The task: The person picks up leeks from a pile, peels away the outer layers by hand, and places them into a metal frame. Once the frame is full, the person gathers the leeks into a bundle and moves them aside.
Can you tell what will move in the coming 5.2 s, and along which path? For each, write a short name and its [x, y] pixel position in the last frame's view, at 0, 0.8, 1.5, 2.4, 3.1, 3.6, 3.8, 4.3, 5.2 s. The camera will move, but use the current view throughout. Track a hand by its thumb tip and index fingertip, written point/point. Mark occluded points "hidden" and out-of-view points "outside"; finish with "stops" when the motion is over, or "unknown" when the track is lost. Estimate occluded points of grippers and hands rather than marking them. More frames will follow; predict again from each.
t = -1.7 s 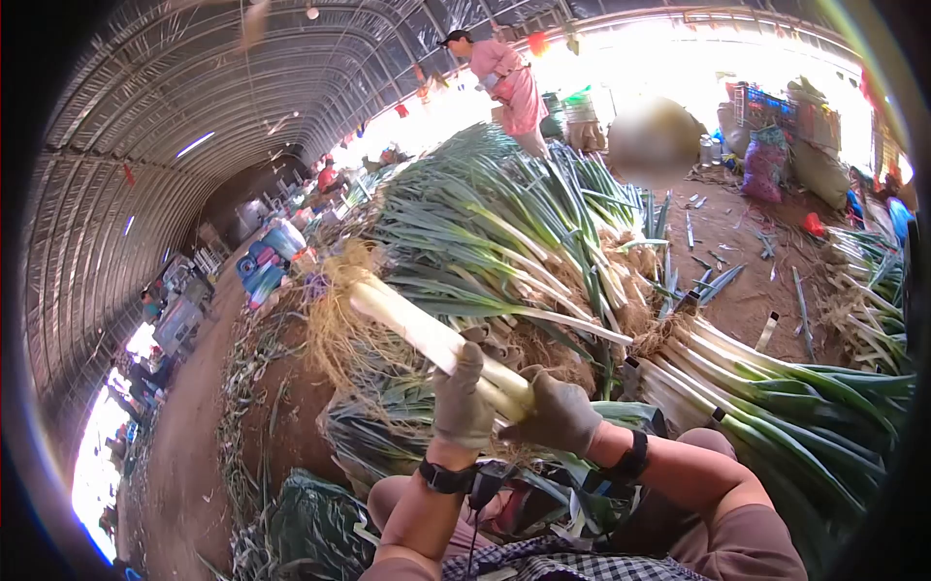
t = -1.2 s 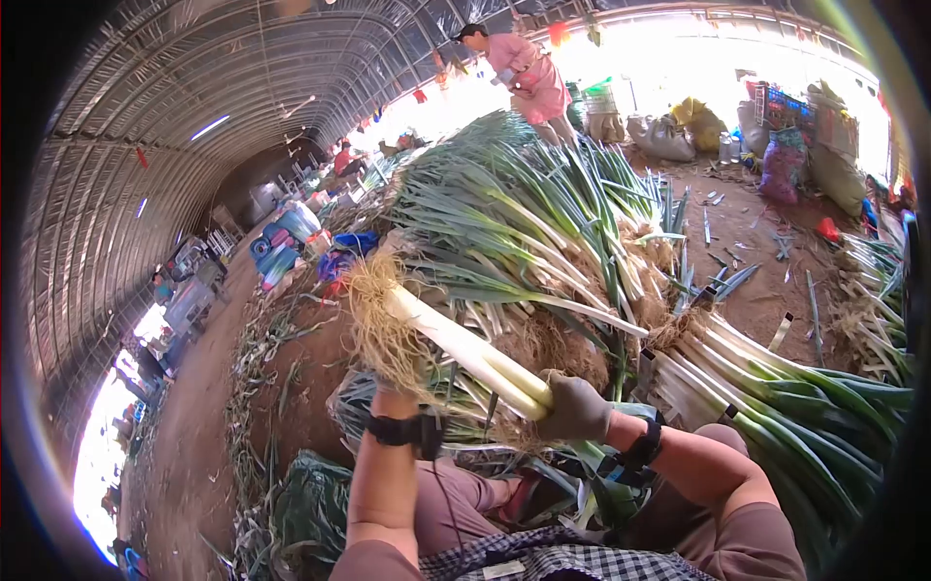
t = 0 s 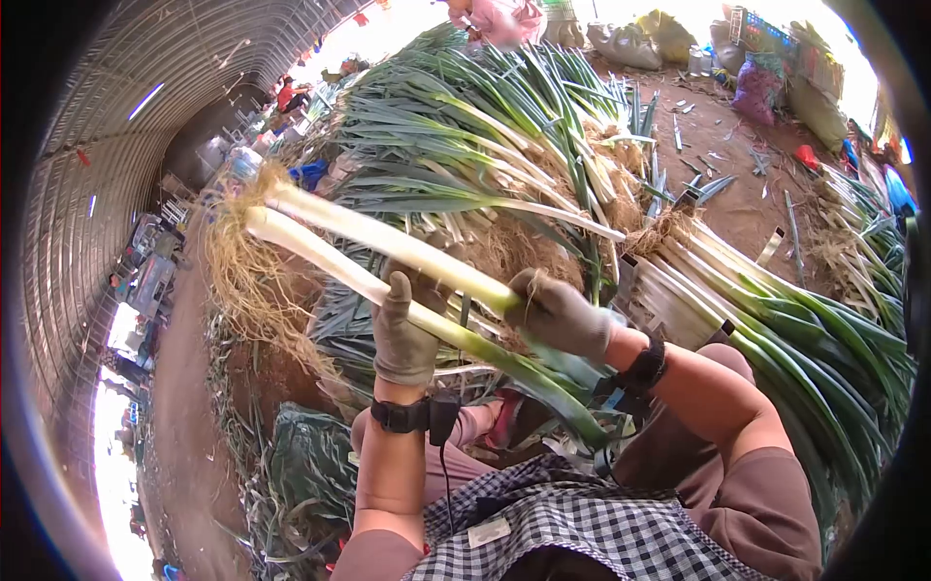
pair of leeks: [465, 308] [438, 341] hidden [890, 261] [802, 260] [791, 223] [793, 212] [801, 242] [789, 271]
left hand: [392, 276]/[420, 238] [336, 304]/[384, 278] [686, 130]/[700, 123] [730, 261]/[724, 253] [731, 263]/[715, 268] [730, 261]/[729, 240] [710, 190]/[691, 154] [474, 158]/[460, 155] [728, 226]/[732, 222]
right hand: [507, 314]/[509, 304] [483, 409]/[475, 337] [884, 153]/[871, 109] unknown

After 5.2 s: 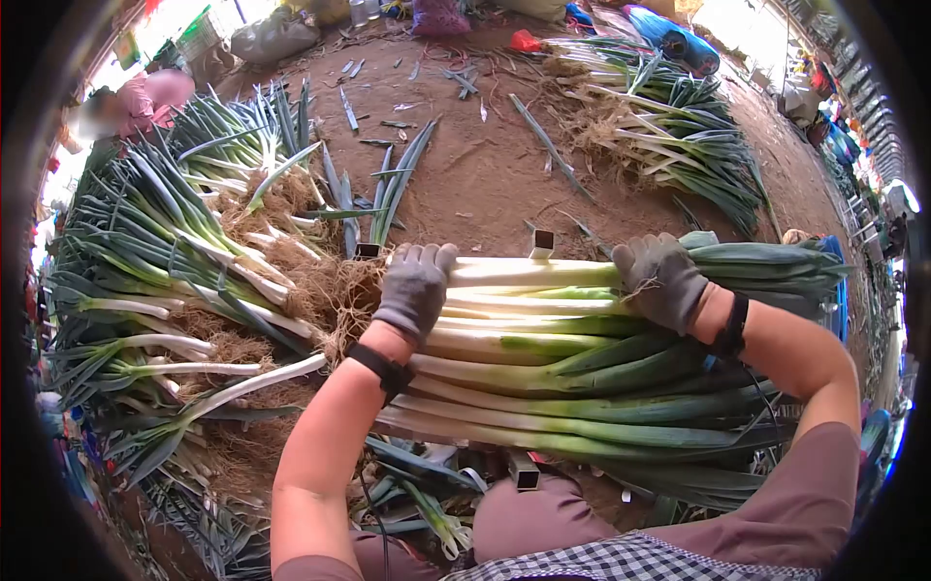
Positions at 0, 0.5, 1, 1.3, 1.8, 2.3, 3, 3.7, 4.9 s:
pair of leeks: [582, 273] [569, 277] [586, 278] [596, 275] [600, 281] [596, 281] [563, 281] stops
left hand: [445, 268]/[450, 256] [439, 277]/[452, 267] [490, 283]/[482, 271] [490, 285]/[481, 271] [487, 279]/[482, 268] [485, 280]/[483, 267] [457, 318]/[442, 297] [331, 418]/[339, 388] [411, 282]/[417, 262]
right hand: [622, 278]/[629, 266] [589, 292]/[601, 266] [598, 284]/[599, 255] [673, 238]/[693, 250] [702, 267]/[739, 260] [727, 268]/[748, 259] [564, 313]/[564, 311] [556, 306]/[558, 306] [443, 289]/[444, 277]

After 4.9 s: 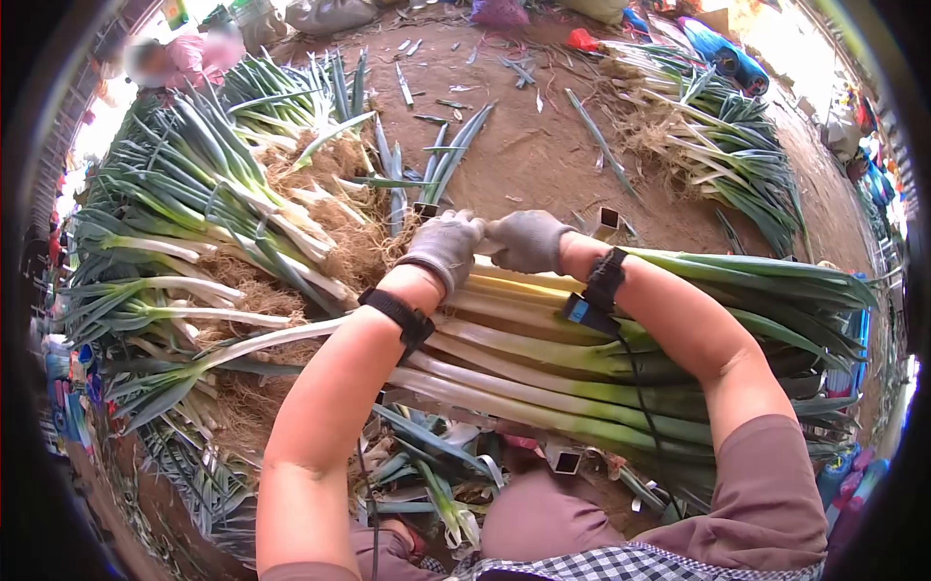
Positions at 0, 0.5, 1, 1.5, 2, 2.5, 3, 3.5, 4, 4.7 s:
pair of leeks: [618, 261] [628, 261] [607, 230] stops
bunch of three leeks: hidden hidden hidden [270, 551] [276, 535] [265, 559] [228, 558] [239, 559] [253, 548] [174, 556]
left hand: [466, 248]/[473, 228] [470, 236]/[475, 232] [181, 479]/[171, 452] [307, 546]/[306, 544] [312, 518]/[305, 510] [312, 541]/[305, 532] [341, 561]/[344, 570] [319, 558]/[330, 554] [304, 543]/[306, 538] [236, 570]/[216, 547]
right hand: [498, 258]/[499, 248] [584, 260]/[572, 248] [611, 270]/[574, 247] outside [367, 565]/[351, 545] [318, 555]/[331, 540] [275, 551]/[275, 540] [287, 551]/[289, 539] [309, 536]/[311, 519] unknown

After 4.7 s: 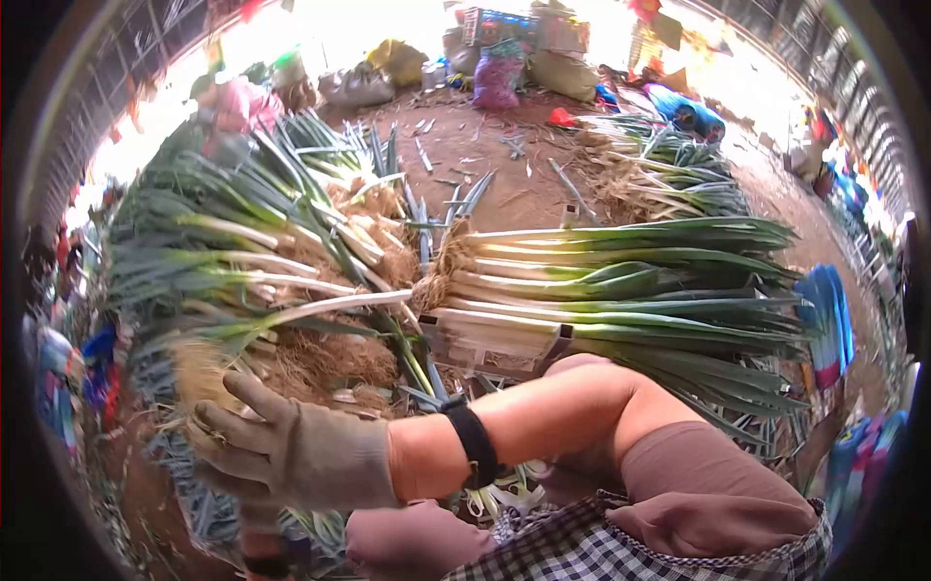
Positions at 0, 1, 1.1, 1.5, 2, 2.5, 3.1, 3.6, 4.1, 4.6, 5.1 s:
bunch of three leeks: [218, 421] [583, 39] [695, 135] [687, 205] [614, 236] [592, 250] [585, 252] [587, 259] [573, 263] [559, 262] hidden
left hand: [280, 456]/[266, 431] [76, 178]/[107, 120] [275, 170]/[332, 148] [446, 225]/[470, 241] [450, 217]/[469, 237] [487, 231]/[479, 238] [519, 254]/[519, 241] [524, 261]/[524, 259] [523, 262]/[518, 264] [254, 389]/[252, 382] [303, 490]/[304, 487]
right hand: [275, 470]/[226, 448] [785, 126]/[781, 83] [787, 163]/[779, 124] [744, 234]/[735, 205] [658, 248]/[654, 229] [618, 269]/[621, 244] [592, 266]/[599, 249] [620, 266]/[626, 242] [661, 266]/[675, 263] [674, 253]/[675, 231] [444, 424]/[440, 393]

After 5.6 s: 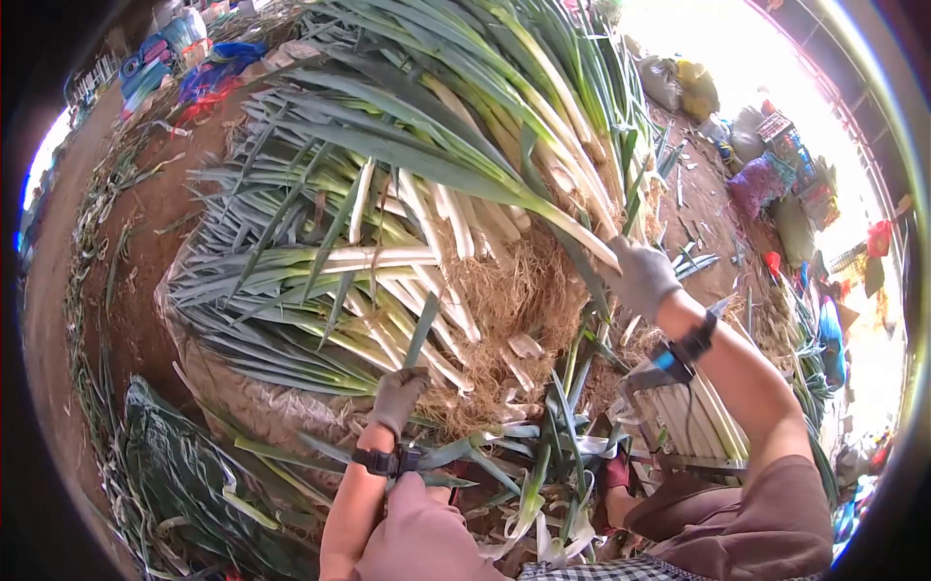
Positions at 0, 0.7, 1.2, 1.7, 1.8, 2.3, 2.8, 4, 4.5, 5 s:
slender leek: hidden [345, 365] [295, 354] [285, 363] [287, 366] [300, 367] [295, 368] [312, 369] [322, 365] [315, 316]
long leek with broad leaves: [541, 206] [541, 206] [541, 206] [541, 206] [541, 206] [541, 206] [541, 206] [546, 210] [453, 229] hidden
left hand: [421, 375]/[426, 371] [413, 375]/[418, 373] [336, 379]/[349, 379] [330, 395]/[340, 401] [333, 397]/[342, 403] [350, 398]/[354, 400] [354, 405]/[356, 410] [372, 404]/[373, 402] [390, 382]/[374, 365] [371, 365]/[372, 363]
right hand: [603, 270]/[613, 260] [417, 259]/[414, 244] [376, 364]/[380, 349] [391, 276]/[393, 273] [387, 281]/[393, 277] [382, 288]/[386, 269] [384, 250]/[396, 231] [544, 223]/[559, 212] [470, 273]/[487, 258] [574, 135]/[592, 126]

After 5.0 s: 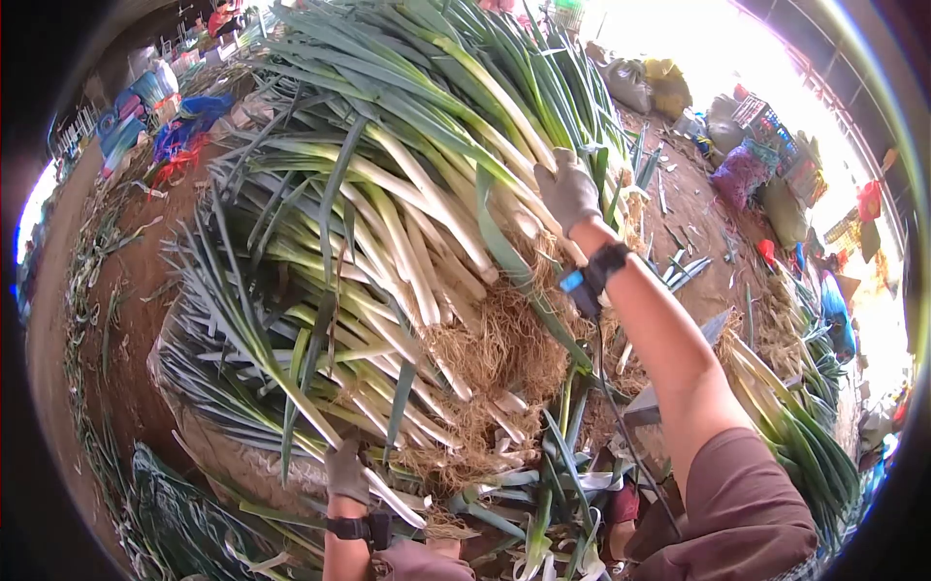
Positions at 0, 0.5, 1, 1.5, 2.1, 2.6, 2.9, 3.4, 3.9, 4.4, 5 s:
slender leek: [291, 392] [300, 407] [310, 402] [309, 404] [324, 416] [324, 416] [324, 416] hidden hidden hidden hidden
bunch of thick leeks: [487, 84] [481, 82] [471, 96] [473, 133] [453, 268] [260, 469] [308, 452] [329, 447] [312, 463] outside hidden
left hand: [354, 435]/[355, 432] [365, 442]/[366, 437] [374, 432]/[376, 429] [374, 438]/[375, 435] [403, 432]/[405, 402] [335, 499]/[329, 461] [339, 457]/[336, 441] [373, 448]/[388, 434] [368, 472]/[397, 471] [449, 562]/[451, 539] unknown
right hand: [534, 170]/[554, 156] [521, 160]/[539, 159] [519, 176]/[536, 165] [525, 205]/[539, 193] [475, 471]/[504, 439] [423, 546]/[424, 497] [453, 454]/[453, 397] [463, 455]/[479, 438] [467, 526]/[450, 509] outside/[518, 565] unknown

